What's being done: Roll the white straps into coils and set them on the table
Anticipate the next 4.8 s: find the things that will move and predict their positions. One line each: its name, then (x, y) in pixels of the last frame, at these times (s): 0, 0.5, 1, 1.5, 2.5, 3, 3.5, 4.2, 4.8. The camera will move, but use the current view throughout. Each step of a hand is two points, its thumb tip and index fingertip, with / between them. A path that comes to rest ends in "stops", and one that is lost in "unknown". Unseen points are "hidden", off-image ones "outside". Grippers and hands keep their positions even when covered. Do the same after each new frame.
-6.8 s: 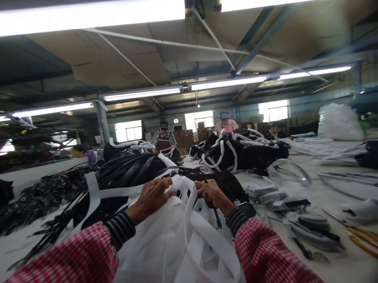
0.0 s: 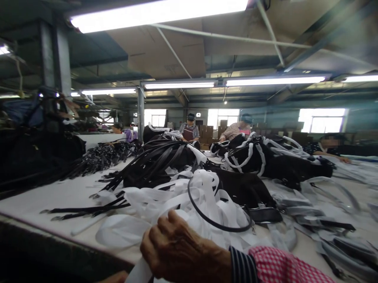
white strap: (139, 271) (149, 217) (185, 217) (189, 188) (231, 190) (218, 168) (195, 158) (100, 253) outside
black strap with metal clip: (204, 218) (196, 208) (245, 152) (318, 123) outside (330, 153) (205, 165) (179, 223) (183, 274)
right hand: (152, 247)/(153, 246) (192, 185)/(187, 185) (231, 127)/(230, 127) (291, 75)/(277, 82) outside (302, 107)/(296, 101) (203, 160)/(204, 161) (168, 211)/(163, 209) outside

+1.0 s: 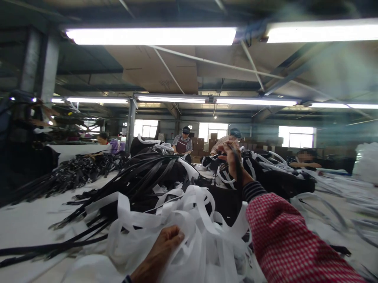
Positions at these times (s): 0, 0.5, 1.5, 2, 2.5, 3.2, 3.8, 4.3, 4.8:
white strap: (174, 252) (181, 214) (227, 213) (213, 189) (187, 177) outside hidden hidden hidden
black strap with metal clip: (238, 169) (306, 145) outside (321, 175) (199, 186) (167, 271) outside outside outside
left hand: (189, 232)/(182, 243) (196, 199)/(190, 206) (247, 195)/(244, 196) (229, 160)/(226, 164) (189, 150)/(191, 151) (64, 282)/outside outside unknown
right hand: (224, 143)/(223, 143) (279, 101)/(266, 105) outside (290, 129)/(285, 123) (196, 179)/(197, 180) (153, 253)/(147, 249) unknown

